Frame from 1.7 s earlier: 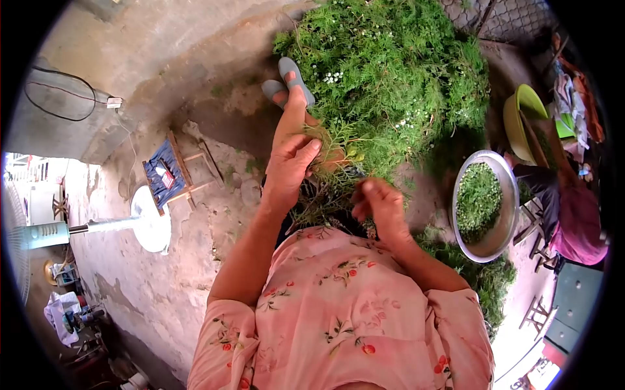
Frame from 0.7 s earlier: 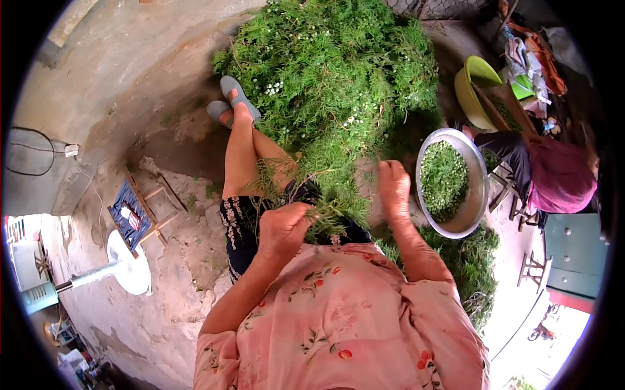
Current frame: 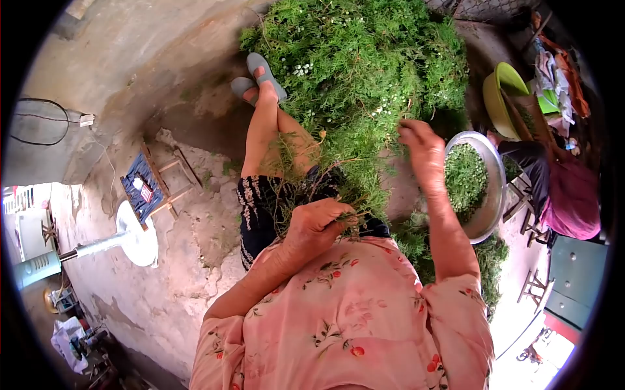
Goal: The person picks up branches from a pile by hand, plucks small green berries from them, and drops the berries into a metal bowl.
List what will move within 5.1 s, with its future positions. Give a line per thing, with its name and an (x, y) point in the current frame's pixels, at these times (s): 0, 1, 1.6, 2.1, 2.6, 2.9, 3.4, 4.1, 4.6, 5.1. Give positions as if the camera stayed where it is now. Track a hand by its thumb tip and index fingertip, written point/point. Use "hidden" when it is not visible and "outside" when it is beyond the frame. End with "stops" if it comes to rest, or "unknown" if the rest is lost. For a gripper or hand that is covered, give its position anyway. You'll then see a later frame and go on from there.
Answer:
green cypress branch: (317, 190) (327, 184) (348, 214) (350, 221) (288, 199) (288, 199) (288, 192) (299, 198) (294, 201) (300, 191)
left hand: (347, 223)/(349, 212) (324, 192)/(323, 169) (328, 257)/(341, 244) (319, 260)/(335, 243) (259, 167)/(263, 164) (260, 162)/(263, 164) (274, 171)/(256, 153) (306, 181)/(306, 178) (323, 179)/(319, 180) (290, 161)/(286, 160)
right hand: (405, 134)/(404, 123) (347, 187)/(339, 177) (374, 251)/(370, 247) (432, 234)/(427, 230) (493, 197)/(493, 188) (406, 168)/(405, 154) (323, 176)/(316, 162) (333, 197)/(344, 194) (339, 231)/(358, 230) (375, 246)/(385, 246)

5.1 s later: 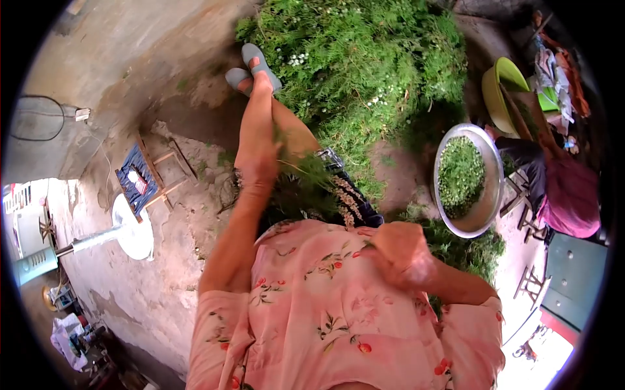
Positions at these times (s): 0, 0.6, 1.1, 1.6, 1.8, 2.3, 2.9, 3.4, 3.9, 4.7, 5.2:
green cypress branch: (293, 180) (281, 183) (271, 177) (263, 161) (273, 156) (278, 160) (279, 167) (294, 164) (232, 123) (207, 134) (246, 128)
left hand: (283, 150)/(279, 149) (268, 155)/(255, 131) (262, 201)/(240, 169) (240, 169)/(234, 155) (247, 166)/(241, 150) (261, 167)/(257, 150) (309, 174)/(308, 155) (289, 150)/(283, 149) (203, 108)/(208, 110) (177, 104)/(194, 105) (217, 112)/(237, 104)
right hand: (367, 236)/(378, 237) (492, 188)/(492, 180) (423, 173)/(423, 167) (346, 158)/(338, 150) (322, 144)/(318, 129) (301, 174)/(296, 161) (307, 193)/(315, 196) (415, 173)/(412, 170) (491, 187)/(492, 187) (300, 147)/(294, 133) (323, 149)/(315, 148)

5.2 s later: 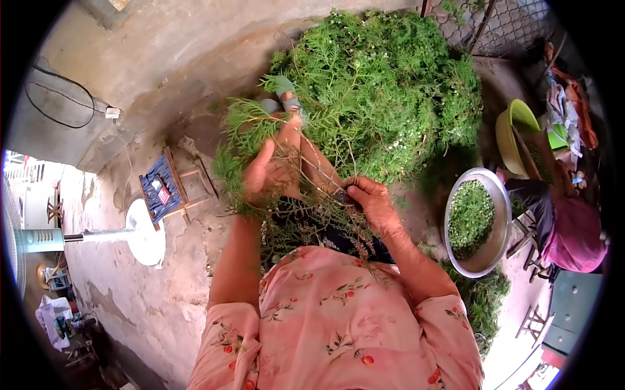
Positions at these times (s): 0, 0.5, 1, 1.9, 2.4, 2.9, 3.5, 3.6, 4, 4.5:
green cypress branch: (283, 161) (289, 157) (293, 158) (281, 180) (313, 163) (314, 163) (264, 111) (248, 113) (241, 132) (293, 130)
left hand: (258, 142)/(276, 138) (302, 143)/(301, 136) (307, 143)/(313, 150) (314, 172)/(302, 185) (332, 167)/(319, 181) (359, 166)/(342, 179) (253, 107)/(256, 124) (230, 107)/(238, 118) (205, 115)/(216, 145) (235, 129)/(256, 159)
right hand: (349, 188)/(342, 186) (329, 201)/(323, 199) (336, 203)/(333, 198) (325, 196)/(327, 188) (335, 203)/(336, 208) (365, 214)/(360, 230) (469, 211)/(464, 210) (489, 211)/(492, 203) (497, 216)/(503, 215) (338, 178)/(320, 181)

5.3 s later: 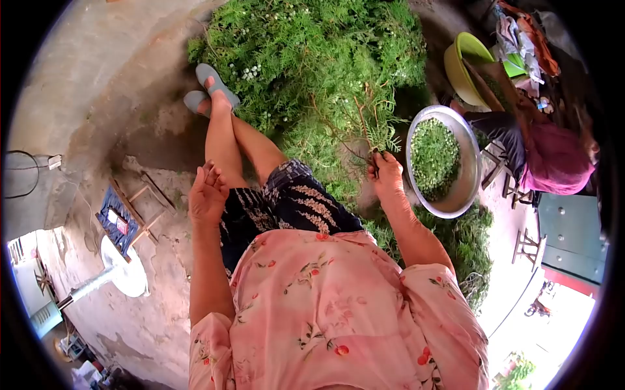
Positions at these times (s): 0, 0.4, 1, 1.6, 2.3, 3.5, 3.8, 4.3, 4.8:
green cypress branch: (359, 122) (400, 224) hidden hidden hidden hidden hidden hidden hidden
small cypress sprig with berries: hidden hidden hidden (302, 137) (342, 159) (259, 119) (240, 153) (248, 181) (247, 194)
left hand: (198, 169)/(211, 163) (210, 188)/(222, 182) (214, 184)/(226, 178) (208, 183)/(224, 174) (207, 182)/(224, 172) (230, 144)/(239, 143) (235, 154)/(244, 157) (241, 191)/(239, 190) (233, 189)/(229, 186)
right hand: (377, 154)/(376, 156) (424, 243)/(425, 248) (335, 137)/(332, 136) (308, 125)/(312, 131) (360, 169)/(359, 164) (274, 131)/(275, 129) (247, 181)/(241, 176) (292, 151)/(290, 137) (257, 195)/(256, 183)

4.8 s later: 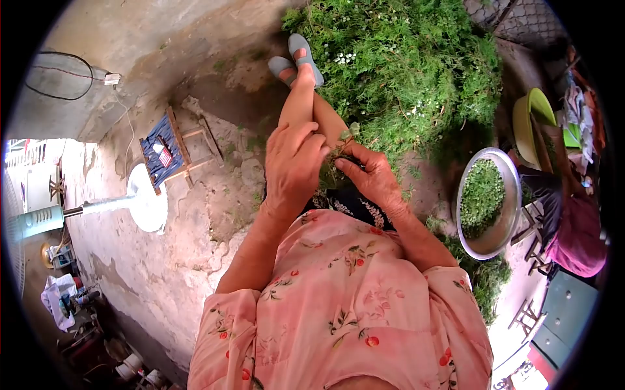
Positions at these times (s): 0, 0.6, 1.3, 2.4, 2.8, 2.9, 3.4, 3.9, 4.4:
small cypress sprig with berries: (334, 161) (304, 161) (309, 163) (271, 154) (301, 177) (302, 180) (302, 174) (271, 144) (301, 139)
left hand: (328, 150)/(324, 146) (261, 121)/(275, 123) (280, 133)/(292, 136) (241, 118)/(250, 123) (281, 118)/(290, 129) (292, 120)/(301, 130) (295, 124)/(303, 130) (237, 118)/(247, 120) (268, 112)/(282, 111)
right hand: (338, 167)/(341, 155) (312, 170)/(314, 173) (310, 170)/(315, 177) (341, 203)/(341, 215) (337, 149)/(328, 149) (324, 152)/(313, 155) (308, 178)/(308, 189) (466, 160)/(467, 156) (519, 197)/(519, 195)

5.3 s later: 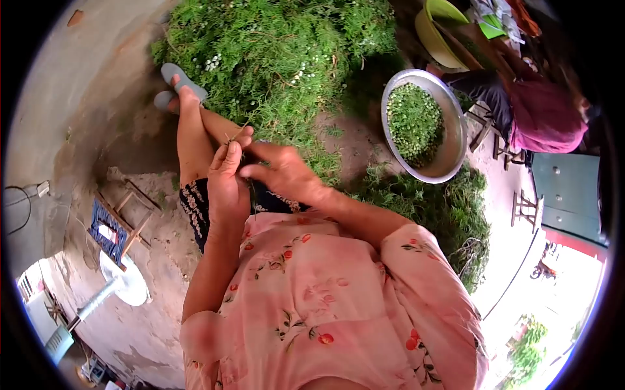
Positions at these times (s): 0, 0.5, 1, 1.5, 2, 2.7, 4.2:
small cypress sprig with berries: (239, 156) (362, 123) hidden hidden hidden hidden hidden
leafy cypress sprig: hidden hidden hidden hidden (255, 54) (202, 129) (179, 172)
left hand: (230, 145)/(243, 139) (195, 156)/(204, 149) (184, 180)/(194, 168) (179, 171)/(193, 158) (179, 171)/(192, 157) (203, 139)/(204, 137) (161, 170)/(169, 167)
right hand: (251, 167)/(250, 149) (355, 154)/(356, 144) (312, 128)/(315, 126) (287, 48)/(293, 35) (257, 65)/(261, 68) (204, 162)/(205, 154) (194, 204)/(201, 206)

